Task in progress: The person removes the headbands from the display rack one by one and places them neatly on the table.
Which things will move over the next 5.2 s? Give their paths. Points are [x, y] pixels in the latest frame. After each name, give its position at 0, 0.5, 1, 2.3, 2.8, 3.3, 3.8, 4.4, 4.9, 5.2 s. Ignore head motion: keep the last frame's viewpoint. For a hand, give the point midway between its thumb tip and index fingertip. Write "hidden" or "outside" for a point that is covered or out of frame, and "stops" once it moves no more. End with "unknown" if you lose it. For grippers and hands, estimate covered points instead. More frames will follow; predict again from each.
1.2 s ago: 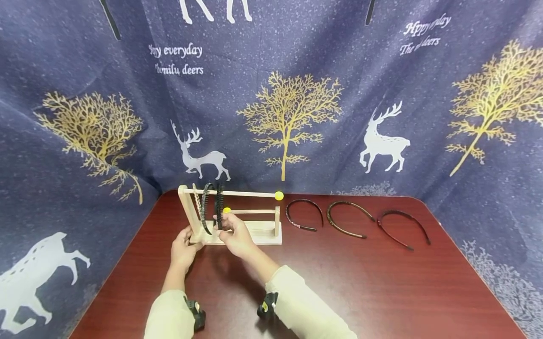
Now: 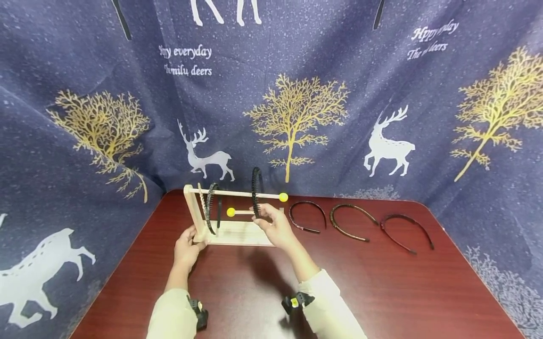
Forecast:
thick black ribbed headband: [256, 192] [273, 194] [290, 196] [316, 226] [307, 247] [303, 256] [309, 256] stops
right hand: [252, 216] [267, 217] [282, 220] [306, 259] [306, 276] [303, 282] [305, 282] [298, 278] [279, 257] [264, 252]

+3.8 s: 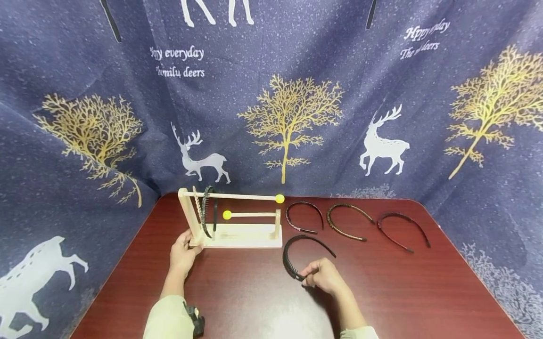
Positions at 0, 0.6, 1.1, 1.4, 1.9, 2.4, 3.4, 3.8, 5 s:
dark rhinestone headband: [208, 211] [208, 211] [208, 211] [208, 211] [208, 211] [208, 211] [210, 209] [212, 200] [258, 186]
right hand: [303, 284] [296, 280] [276, 259] [261, 254] [238, 240] [223, 232] [211, 232] [214, 224] [254, 213]

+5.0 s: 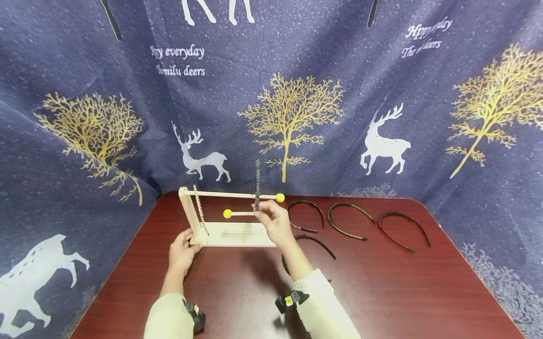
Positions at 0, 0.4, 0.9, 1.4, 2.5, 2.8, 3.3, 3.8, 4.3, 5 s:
dark rhinestone headband: [258, 186] [274, 187] [297, 194] [317, 204] [340, 232] [349, 237] [363, 243] [373, 252] [367, 262] [366, 270]
right hand: [254, 213] [269, 213] [293, 221] [314, 231] [341, 259] [349, 264] [362, 270] [373, 274] [364, 284] [361, 289]

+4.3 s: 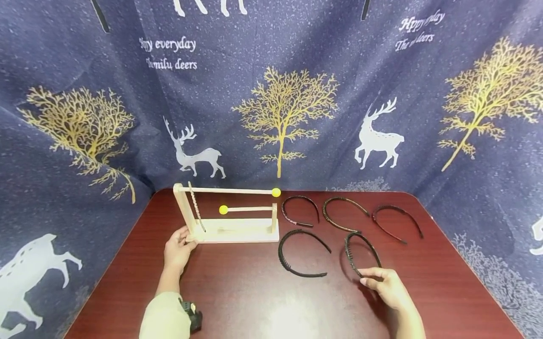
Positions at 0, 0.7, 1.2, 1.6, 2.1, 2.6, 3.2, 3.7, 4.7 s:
pale pink beaded headband: [194, 202] [194, 202] [194, 202] [194, 202] [194, 202] [194, 202] [194, 202] [194, 202] [208, 191]
right hand: [359, 277] [357, 282] [355, 276] [331, 259] [290, 246] [261, 242] [230, 228] [206, 223] [207, 210]

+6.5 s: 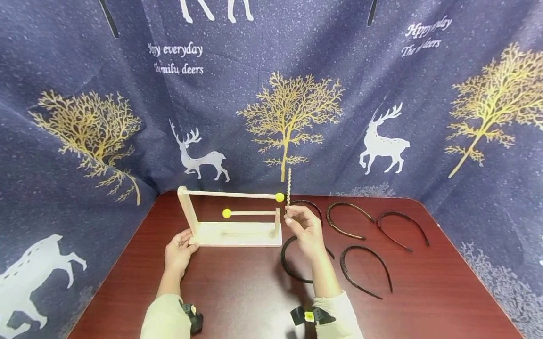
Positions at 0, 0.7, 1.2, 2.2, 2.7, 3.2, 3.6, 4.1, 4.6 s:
pale pink beaded headband: [288, 191] [311, 208] [330, 219] [381, 232] [414, 249] [435, 267] [433, 277] [427, 278] [426, 273]
right hand: [286, 215] [311, 231] [328, 243] [373, 253] [405, 268] [422, 283] [414, 292] [408, 286] [407, 279]

